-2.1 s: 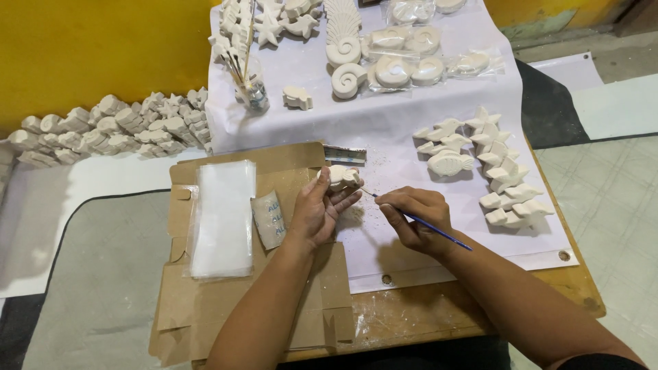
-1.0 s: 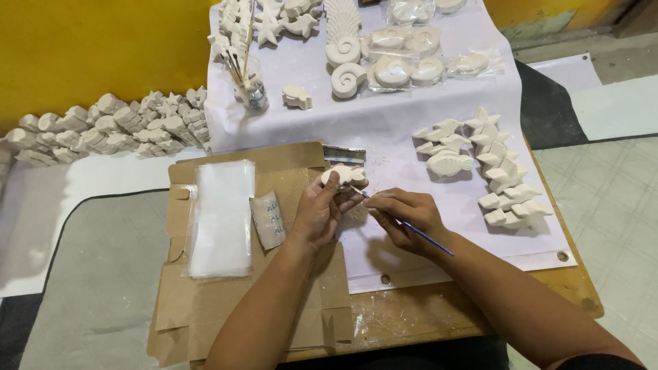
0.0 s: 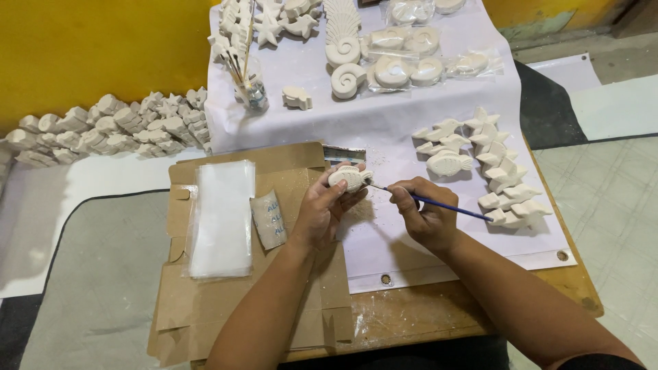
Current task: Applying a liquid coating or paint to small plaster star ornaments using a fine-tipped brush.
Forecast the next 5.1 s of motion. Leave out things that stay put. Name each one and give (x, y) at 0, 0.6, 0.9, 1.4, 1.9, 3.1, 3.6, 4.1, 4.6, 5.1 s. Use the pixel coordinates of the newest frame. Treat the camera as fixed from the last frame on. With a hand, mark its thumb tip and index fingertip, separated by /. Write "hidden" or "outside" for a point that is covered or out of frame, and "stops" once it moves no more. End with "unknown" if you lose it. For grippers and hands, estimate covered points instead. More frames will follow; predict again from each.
blue fine-tipped paintbrush: (427, 200) (415, 208) (408, 209) (425, 207) (413, 219) (411, 224) (405, 223) (426, 214) stops
left hand: (344, 180)/(347, 161) (331, 177)/(345, 164) (327, 177)/(346, 163) (328, 177)/(348, 166) (324, 173)/(347, 168) (325, 173)/(348, 170) (326, 172)/(345, 162) (317, 170)/(344, 164) (323, 170)/(354, 168) (323, 172)/(350, 172)
right hand: (395, 187)/(389, 193) (382, 197)/(372, 200) (378, 201)/(368, 203) (395, 196)/(384, 198) (385, 203)/(377, 205) (379, 211)/(372, 211) (376, 212)/(372, 208) (392, 199)/(383, 203) (392, 200)/(385, 207) (392, 200)/(384, 209)

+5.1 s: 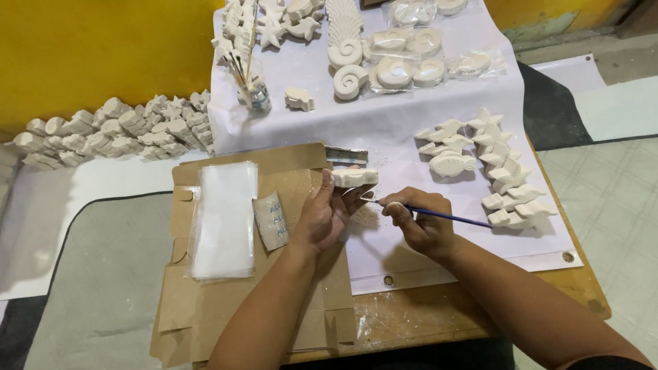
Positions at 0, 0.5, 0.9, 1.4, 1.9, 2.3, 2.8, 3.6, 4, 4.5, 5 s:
white plaster fish ornament: (354, 178) (353, 178) (351, 177) (355, 178) (359, 180) (360, 179) (358, 178) (367, 191) (366, 193) (358, 190) (360, 189)
blue fine-tipped paintbrush: (425, 212) (426, 211) (433, 217) (432, 211) (425, 219) (415, 226) (418, 225) (408, 214) (411, 212) (438, 209) (425, 230)
left hand: (324, 173)/(351, 173) (321, 173)/(352, 170) (318, 171)/(350, 165) (323, 175)/(349, 169) (332, 175)/(354, 166) (341, 181)/(353, 166) (347, 186)/(350, 167) (365, 201)/(366, 176) (382, 207)/(371, 184) (373, 200)/(363, 181) (369, 198)/(360, 178)
right hand: (392, 201)/(384, 210) (396, 198)/(385, 197) (399, 202)/(392, 209) (399, 199)/(390, 207) (392, 208)/(380, 210) (386, 216)/(377, 211) (390, 212)/(379, 209) (380, 197)/(381, 187) (384, 197)/(389, 188) (402, 198)/(390, 200) (390, 214)/(382, 212)

